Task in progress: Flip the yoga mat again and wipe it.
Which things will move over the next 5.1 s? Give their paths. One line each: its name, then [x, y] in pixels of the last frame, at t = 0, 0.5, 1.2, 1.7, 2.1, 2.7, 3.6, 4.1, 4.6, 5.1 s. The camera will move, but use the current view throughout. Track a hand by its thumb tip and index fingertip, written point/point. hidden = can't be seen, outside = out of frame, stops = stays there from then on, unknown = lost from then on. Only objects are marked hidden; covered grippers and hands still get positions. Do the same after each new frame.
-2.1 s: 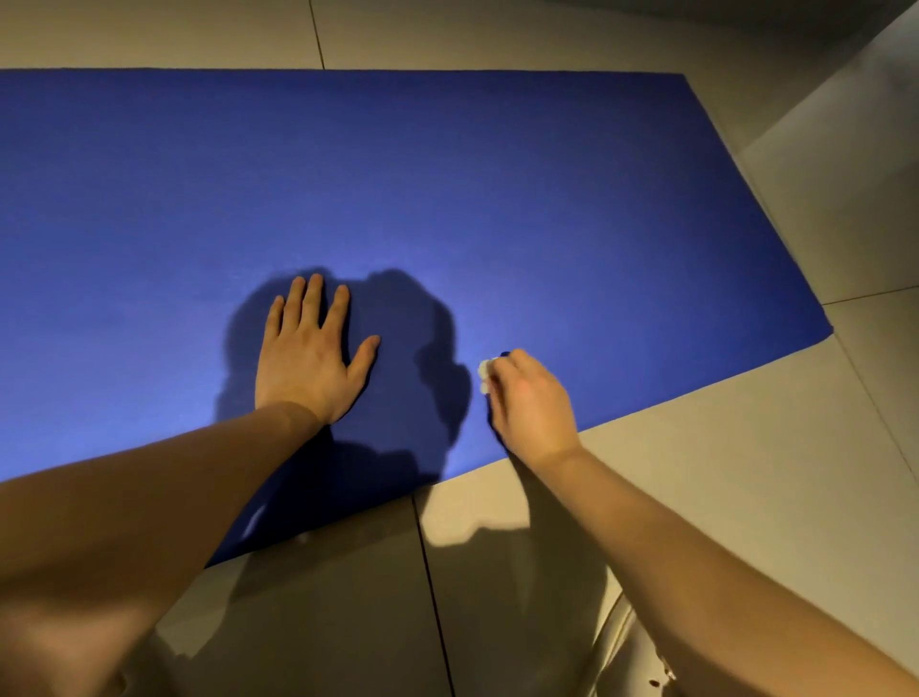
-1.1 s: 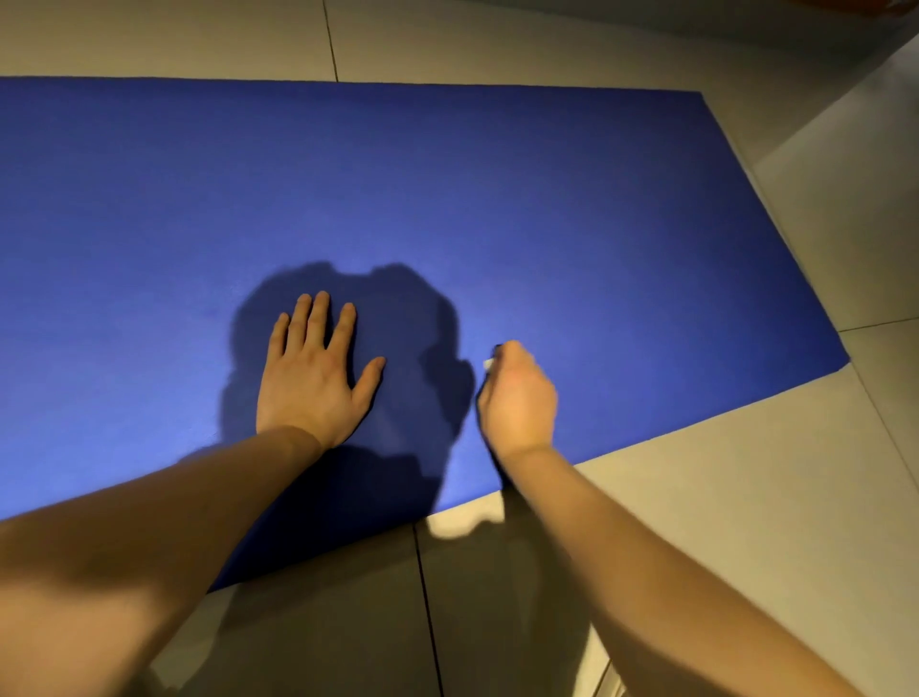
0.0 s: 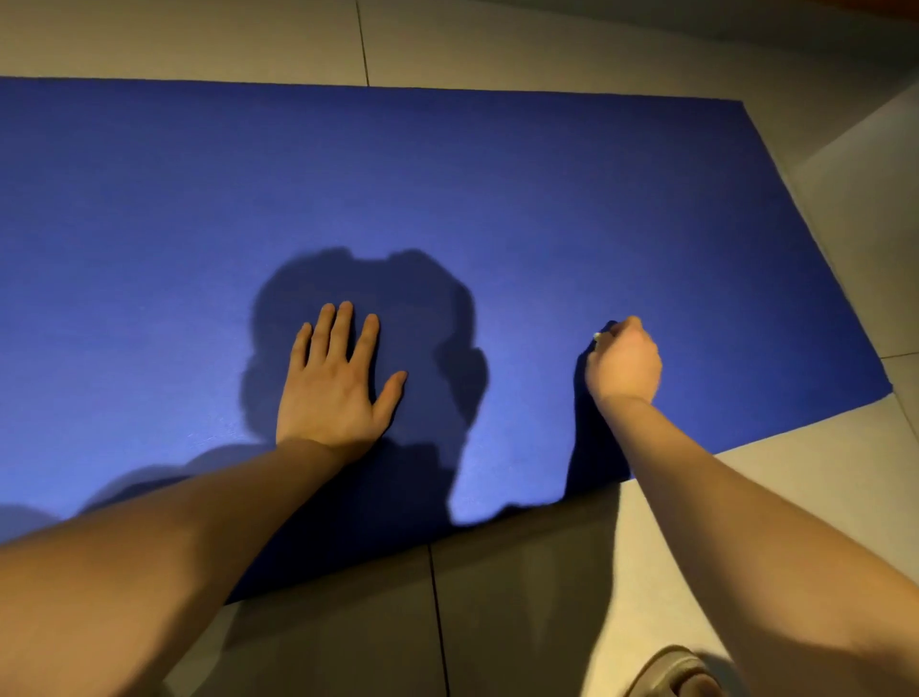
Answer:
small white wipe: [597, 338] [598, 323] [575, 305] [446, 322] [405, 314] [457, 313] [374, 376] [474, 362] [461, 389] [377, 420]
left hand: [398, 368]/[365, 316] [397, 368]/[366, 315] [400, 369]/[369, 314] [248, 443]/[198, 337] [219, 470]/[170, 317] stops
right hand: [608, 338]/[614, 344] [605, 323]/[614, 325] [584, 308]/[600, 311] [451, 324]/[464, 326] [410, 310]/[422, 315] [463, 313]/[471, 327] [387, 377]/[391, 391] [467, 376]/[473, 384] [472, 399]/[471, 400] [387, 423]/[388, 429]

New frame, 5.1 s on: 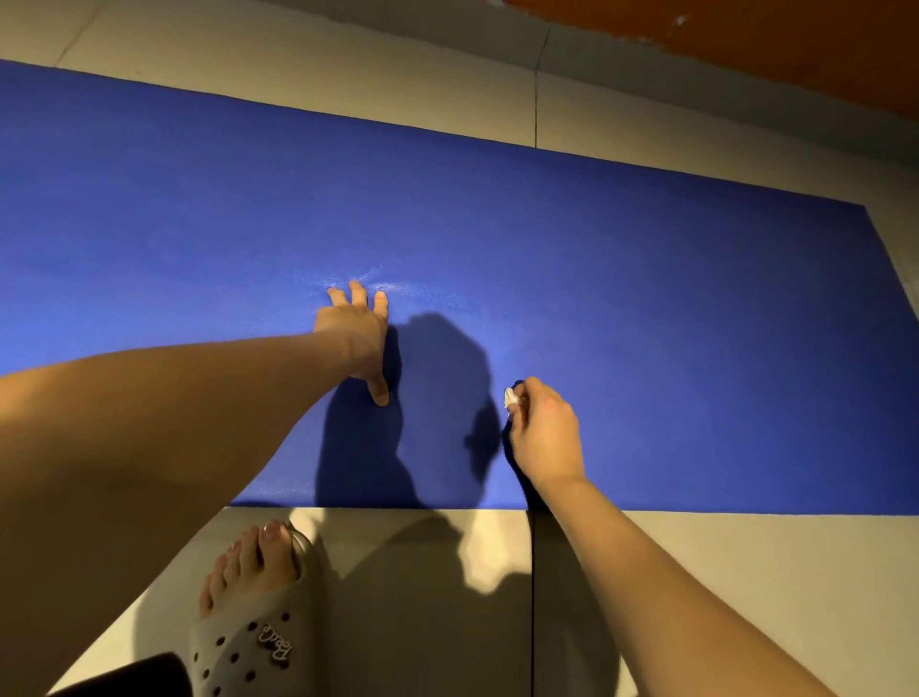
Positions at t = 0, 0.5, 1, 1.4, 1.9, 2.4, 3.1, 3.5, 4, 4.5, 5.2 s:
small white wipe: [511, 400] [555, 410] [633, 431] [547, 429] [622, 442] [622, 451] [661, 473] [569, 484] [625, 478] [657, 482] [581, 483]
left hand: [392, 404]/[381, 287] [389, 402]/[379, 286] [422, 454]/[394, 386] [426, 489]/[398, 394] [423, 495]/[401, 393] [427, 487]/[398, 392] stops
right hand: [519, 403]/[519, 409] [563, 420]/[560, 417] [636, 436]/[637, 444] [556, 452]/[547, 426] [570, 477]/[610, 437] [573, 501]/[617, 455] [605, 514]/[656, 476] [502, 543]/[562, 482] [547, 481]/[611, 479] [588, 493]/[646, 482] [582, 499]/[570, 500]

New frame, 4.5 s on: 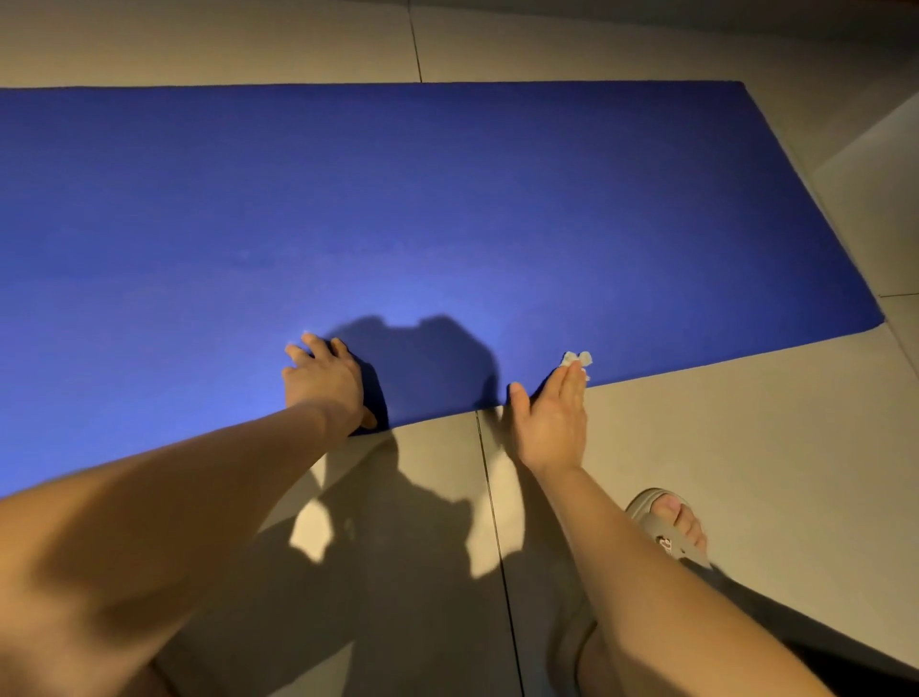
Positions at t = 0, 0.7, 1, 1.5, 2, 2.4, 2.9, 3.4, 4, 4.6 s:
small white wipe: [577, 361] [512, 377] [452, 390] [405, 407] [409, 405] [438, 395] [286, 430] [432, 396] [301, 404] [349, 381]
left hand: [377, 417]/[325, 342] [378, 415]/[325, 340] [377, 416]/[326, 339] [369, 409]/[327, 336] [371, 422]/[334, 345] [246, 461]/[223, 376] [248, 443]/[221, 358] [221, 468]/[225, 365] [221, 444]/[227, 370] [227, 463]/[229, 370]
right hand: [521, 385]/[571, 364] [516, 391]/[505, 394] [461, 397]/[454, 399] [413, 423]/[403, 409] [415, 416]/[411, 412] [443, 408]/[439, 396] [296, 438]/[285, 433] [384, 423]/[414, 398] [312, 402]/[316, 405] [352, 385]/[352, 385]

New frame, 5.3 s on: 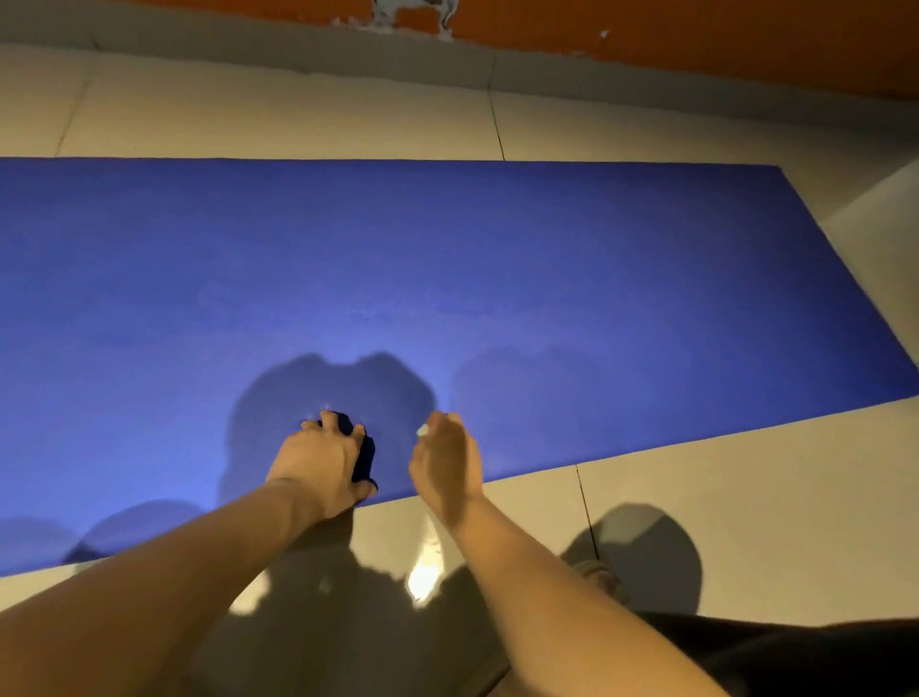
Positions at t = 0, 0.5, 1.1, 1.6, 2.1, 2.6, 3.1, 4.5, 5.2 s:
small white wipe: [424, 430] [520, 404] [527, 383] [541, 369] [484, 370] [436, 347] [434, 337] [403, 307] [409, 305]
left hand: [374, 482]/[360, 428] [363, 462]/[336, 359] stops
right hand: [426, 444]/[420, 437] [525, 415]/[523, 414] [533, 400]/[527, 402] [545, 375]/[551, 373] [491, 374]/[490, 379] [419, 396]/[434, 362] [390, 385]/[433, 346] [380, 358]/[397, 318] [387, 349]/[399, 331]

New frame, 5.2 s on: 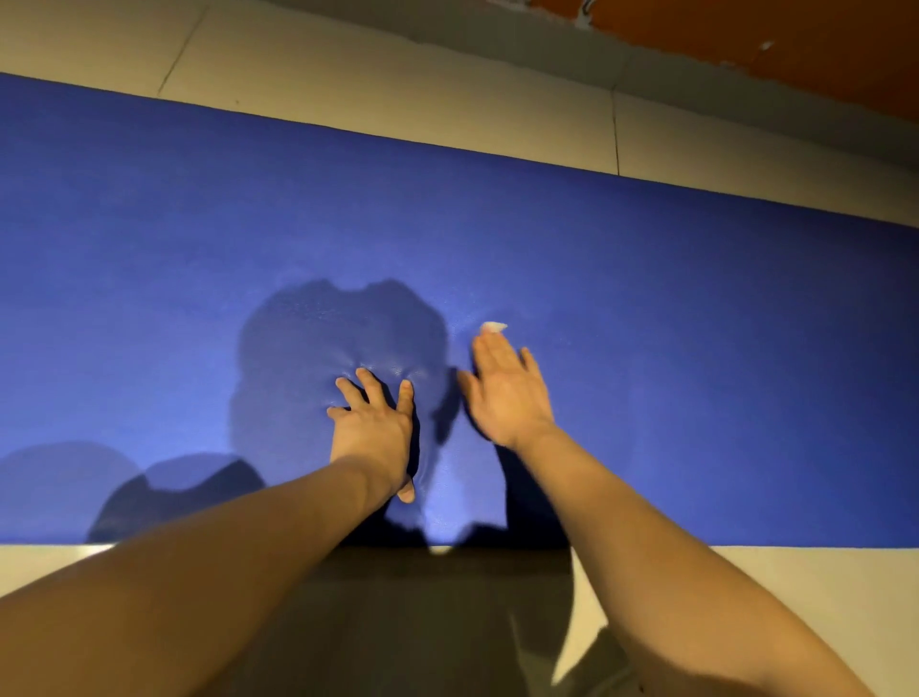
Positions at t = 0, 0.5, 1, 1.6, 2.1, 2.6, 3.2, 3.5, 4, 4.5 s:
small white wipe: [494, 328] [512, 344] [527, 347] [478, 333] [407, 347] [427, 345] [460, 367] [439, 380] [413, 383] [492, 393]
left hand: [414, 493]/[402, 372] [412, 490]/[403, 373] [377, 432]/[370, 375] [338, 444]/[316, 324] stops
right hand: [462, 373]/[477, 352] [519, 348]/[520, 349] [537, 347]/[533, 358] [487, 341]/[486, 339] [425, 360]/[420, 350] [436, 368]/[428, 351] [465, 377]/[468, 371] [447, 391]/[450, 382] [420, 396]/[419, 399] [495, 406]/[495, 409]

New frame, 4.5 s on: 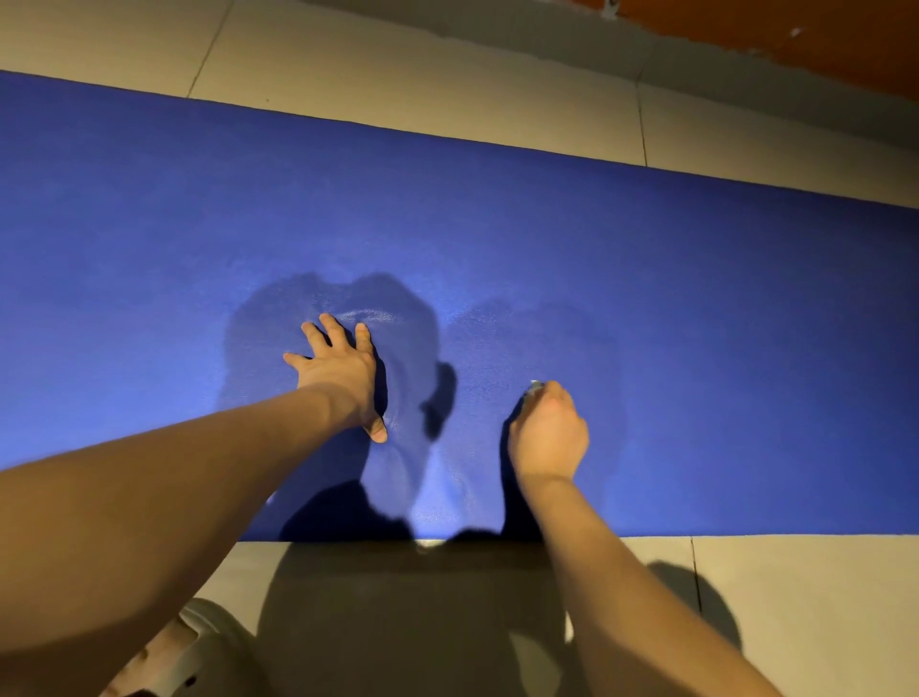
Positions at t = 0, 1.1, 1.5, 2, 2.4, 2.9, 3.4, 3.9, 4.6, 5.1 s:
small white wipe: [534, 387] [535, 407] [436, 424] [531, 430] [527, 438] [459, 446] [529, 452] [597, 476] [584, 473] [567, 489]
left hand: [386, 442]/[356, 321] [387, 441]/[358, 321] [388, 442]/[359, 321] [388, 440]/[359, 321] [388, 442]/[360, 323] [388, 442]/[360, 323] [388, 437]/[357, 336] [347, 544]/[353, 408] stops
right hand: [538, 400]/[538, 403] [542, 423]/[548, 430] [451, 463]/[445, 450] [535, 452]/[534, 442] [532, 465]/[533, 455] [461, 466]/[461, 461] [538, 464]/[534, 465] [601, 489]/[607, 487] [590, 489]/[593, 487] [572, 508]/[577, 494]

